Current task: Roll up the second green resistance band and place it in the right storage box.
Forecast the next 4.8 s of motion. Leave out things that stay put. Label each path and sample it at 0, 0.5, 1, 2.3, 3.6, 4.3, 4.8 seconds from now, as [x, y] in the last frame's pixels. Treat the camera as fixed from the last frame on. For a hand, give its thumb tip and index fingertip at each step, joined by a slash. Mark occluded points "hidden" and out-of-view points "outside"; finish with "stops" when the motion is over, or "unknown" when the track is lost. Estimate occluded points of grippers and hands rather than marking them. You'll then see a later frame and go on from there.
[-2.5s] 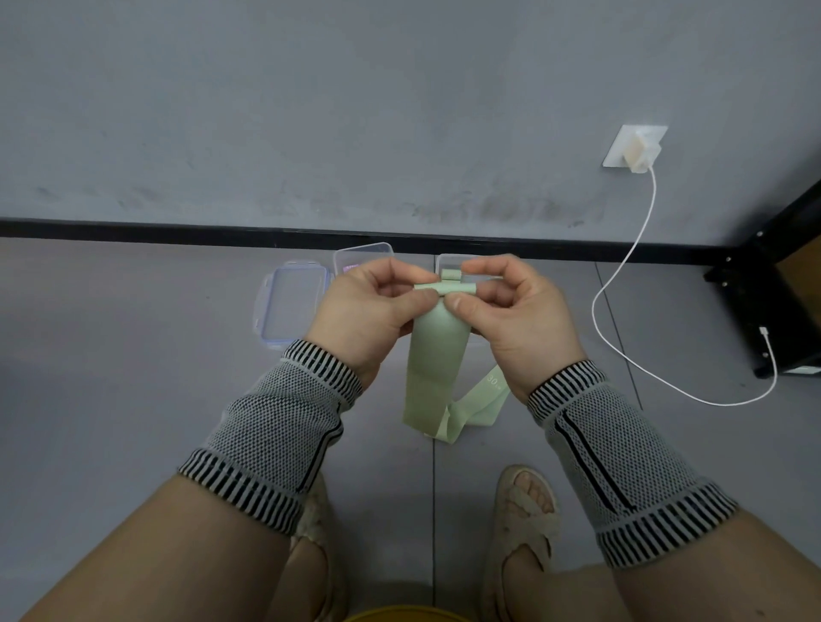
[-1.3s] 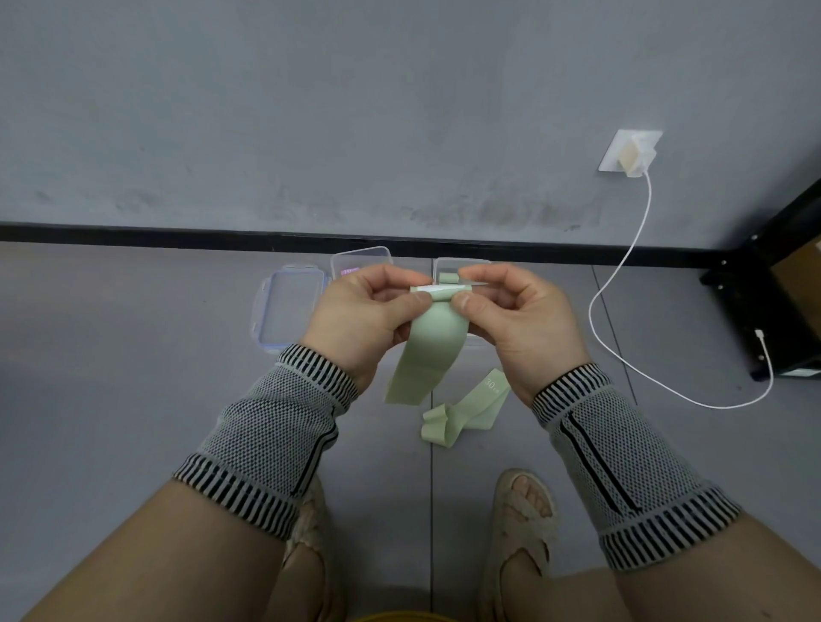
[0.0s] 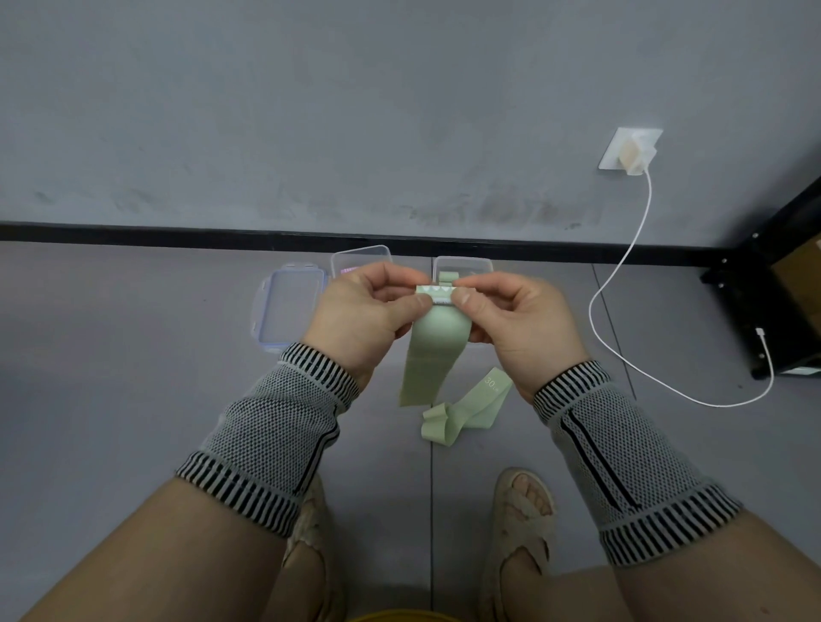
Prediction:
light green resistance band: [437, 333] [443, 333] [440, 329] [450, 324] [438, 326] [451, 324] [429, 335]
right hand: [452, 294]/[450, 289] [454, 297]/[453, 281] [453, 289]/[454, 276] [455, 295]/[459, 280] [454, 304]/[454, 281] [463, 295]/[463, 278] [443, 319]/[443, 298]

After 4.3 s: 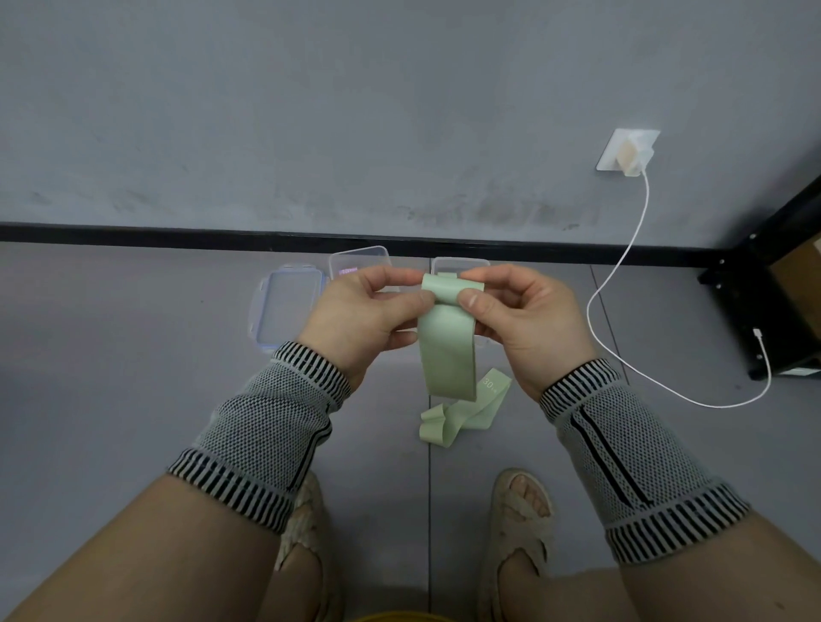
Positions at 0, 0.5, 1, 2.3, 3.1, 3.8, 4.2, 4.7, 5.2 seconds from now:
light green resistance band: [448, 326] [426, 337] [443, 318] [440, 325] [444, 329] [428, 323] [435, 322] [433, 321] [430, 327]
left hand: [430, 294]/[429, 279] [430, 291]/[439, 284] [422, 299]/[431, 311] [424, 298]/[447, 291] [436, 306]/[448, 281] [427, 288]/[431, 290] [429, 287]/[443, 285] [429, 297]/[444, 283] [431, 296]/[434, 288]
right hand: [460, 297]/[459, 280] [439, 321]/[440, 299] [470, 293]/[457, 287] [454, 305]/[441, 286] [450, 308]/[463, 285] [444, 301]/[443, 273] [451, 306]/[439, 287] [439, 312]/[443, 282] [438, 307]/[432, 282]

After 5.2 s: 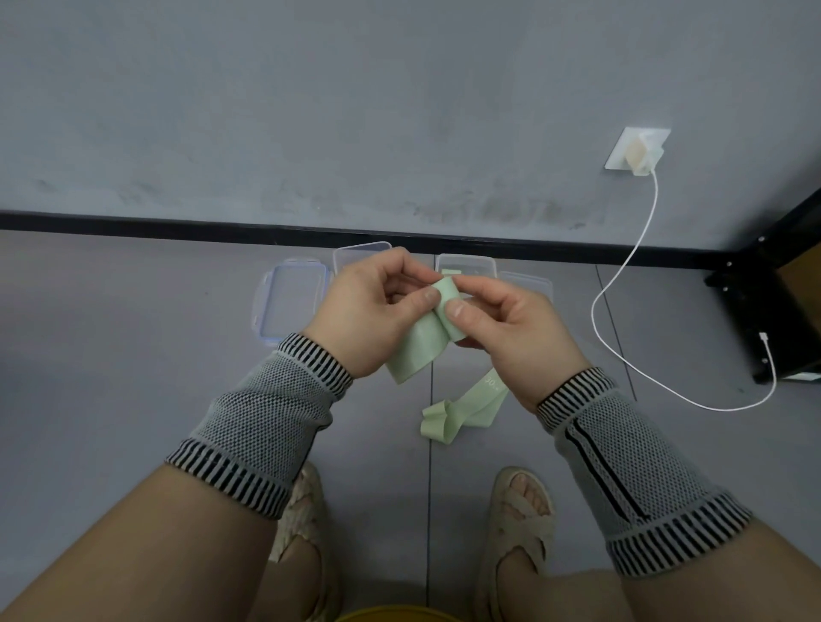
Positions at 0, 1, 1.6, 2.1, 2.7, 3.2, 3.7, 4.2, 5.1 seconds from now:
light green resistance band: [435, 322] [450, 303] [446, 299] [445, 297] [433, 294] [448, 298] [451, 309] stops
left hand: [437, 291]/[440, 284] [443, 288]/[445, 286] [427, 286]/[416, 234] [427, 285]/[422, 249] [428, 274]/[417, 254] [425, 291]/[428, 260] [457, 306]/[442, 267] [446, 299]/[444, 275] [456, 305]/[442, 259]
right hand: [443, 302]/[438, 278] [432, 308]/[460, 283] [460, 295]/[451, 274] [456, 296]/[461, 273] [423, 330]/[452, 254] [430, 329]/[451, 267] [425, 339]/[440, 275] [426, 343]/[439, 273] [427, 338]/[437, 267]

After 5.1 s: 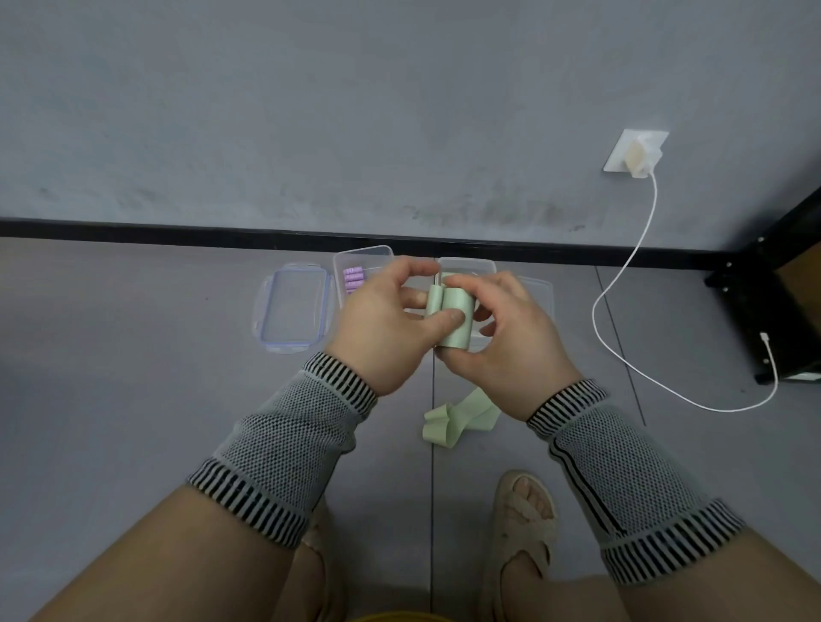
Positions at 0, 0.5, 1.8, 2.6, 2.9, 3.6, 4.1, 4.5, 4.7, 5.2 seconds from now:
light green resistance band: [454, 315] [448, 319] [451, 285] [489, 258] [482, 279] [454, 287] stops
left hand: [459, 310]/[444, 265] [455, 306]/[450, 281] [434, 291]/[427, 276] [471, 253]/[470, 253] [445, 284]/[444, 270] [441, 296]/[438, 271] stops
right hand: [430, 343]/[439, 272] [432, 350]/[427, 273] [466, 295]/[473, 275] [503, 250]/[504, 246] [494, 276]/[494, 279] [462, 284]/[464, 287] [457, 282]/[458, 289] [456, 284]/[457, 293] [451, 286]/[456, 292] [453, 286]/[460, 281]

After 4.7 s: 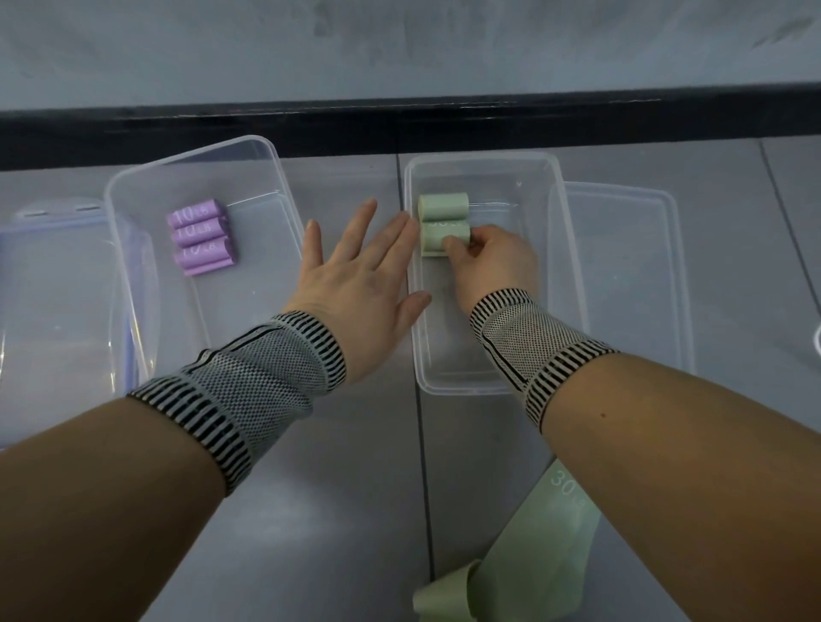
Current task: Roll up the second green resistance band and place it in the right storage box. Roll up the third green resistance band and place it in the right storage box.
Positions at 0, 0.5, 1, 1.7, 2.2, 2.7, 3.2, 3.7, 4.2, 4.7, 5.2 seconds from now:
light green resistance band: [527, 554] [527, 554] [527, 554] [527, 554] [527, 554] [514, 554] [493, 580] [475, 573] [451, 551] [489, 530] [476, 515]
left hand: [426, 285]/[411, 207] [427, 286]/[412, 209] [427, 285]/[412, 206] [437, 327]/[417, 239] [435, 604]/[431, 492] outside/[475, 572] [434, 608]/[440, 609] [431, 565]/[422, 591] [350, 564]/[338, 513] [483, 612]/[472, 539] [414, 580]/[422, 522]
right hand: [445, 231]/[455, 240] [450, 230]/[463, 212] [450, 228]/[454, 239] [451, 258]/[475, 222] [512, 541]/[514, 507] [508, 604]/[508, 548] [506, 619]/[496, 529] [512, 572]/[504, 515] [525, 545]/[519, 486] [547, 530]/[573, 467] [592, 495]/[583, 490]

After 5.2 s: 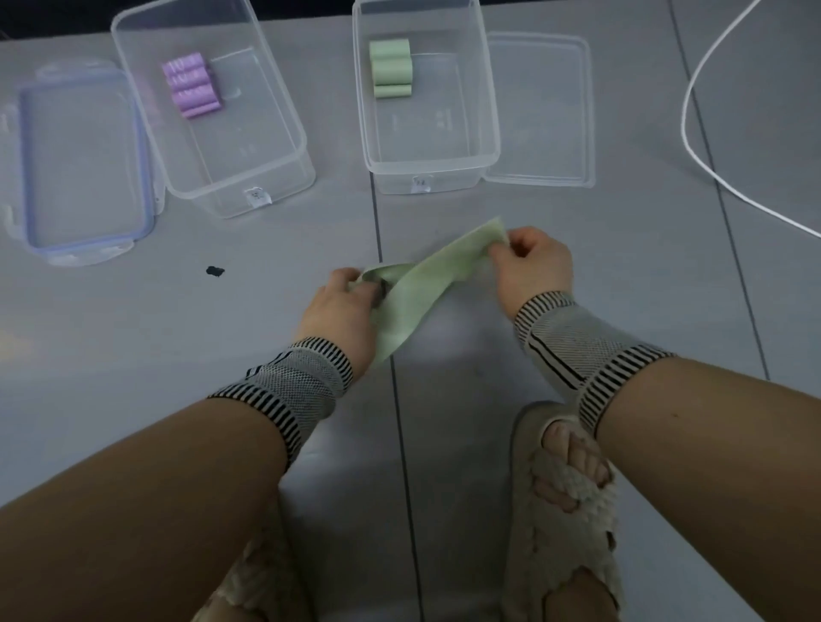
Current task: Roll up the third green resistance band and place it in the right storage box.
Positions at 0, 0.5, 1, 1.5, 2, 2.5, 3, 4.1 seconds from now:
light green resistance band: [421, 285] [429, 252] [416, 260] [425, 262] [409, 276] [413, 275] [400, 272] hidden
left hand: [371, 314]/[379, 284] [348, 273]/[350, 263] [358, 280]/[362, 268] [363, 266]/[366, 270] [292, 266]/[288, 261] [401, 303]/[410, 272] [428, 312]/[427, 267] unknown
right hand: [496, 238]/[491, 240] [543, 261]/[554, 252] [427, 289]/[423, 257] [443, 294]/[435, 295] [436, 297]/[432, 270] [532, 290]/[552, 265] [493, 284]/[501, 284] unknown

